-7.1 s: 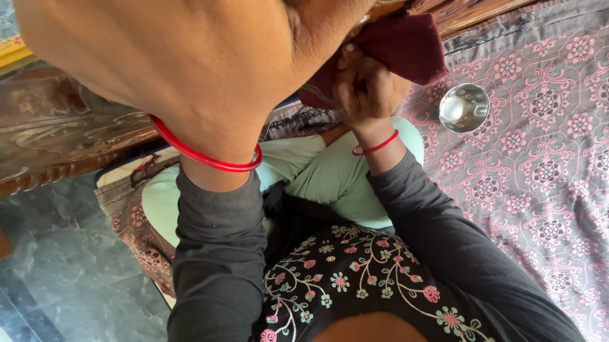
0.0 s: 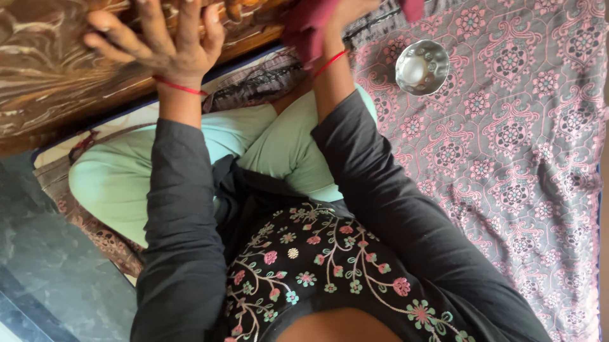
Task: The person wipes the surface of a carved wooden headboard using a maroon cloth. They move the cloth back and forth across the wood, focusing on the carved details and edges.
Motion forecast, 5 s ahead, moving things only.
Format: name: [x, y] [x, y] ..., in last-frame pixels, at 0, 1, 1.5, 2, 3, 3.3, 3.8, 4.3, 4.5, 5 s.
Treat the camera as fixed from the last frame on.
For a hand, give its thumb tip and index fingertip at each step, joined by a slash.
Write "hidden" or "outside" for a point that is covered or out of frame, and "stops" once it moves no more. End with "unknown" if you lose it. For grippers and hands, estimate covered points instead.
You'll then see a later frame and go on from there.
maroon cloth: [319, 24] [315, 30] [269, 48] [389, 6] outside outside hidden outside outside outside
left hand: [209, 15]/outside [198, 24]/[179, 9] [197, 19]/[181, 0] [206, 44]/[204, 27] [174, 82]/[128, 64] [184, 88]/[135, 76] [154, 103]/[84, 94] outside outside/[3, 104] outside
right hand: outside outside outside/[268, 0] outside outside outside unknown

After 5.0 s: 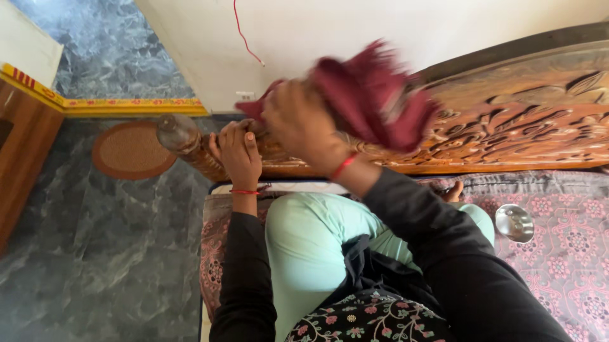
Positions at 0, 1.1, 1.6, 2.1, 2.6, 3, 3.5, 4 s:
maroon cloth: [352, 100] [328, 117] [375, 89] [542, 32] [527, 32] outside outside outside
left hand: [248, 136]/[251, 128] [266, 161]/[242, 136] [324, 100]/[291, 67] [422, 56]/[410, 46] [410, 38]/[398, 51] [483, 41]/[450, 26] outside outside
right hand: [275, 117]/[277, 96] [251, 143]/[261, 117] [323, 91]/[333, 50] [517, 35]/[544, 7] [459, 50]/[486, 16] outside outside outside

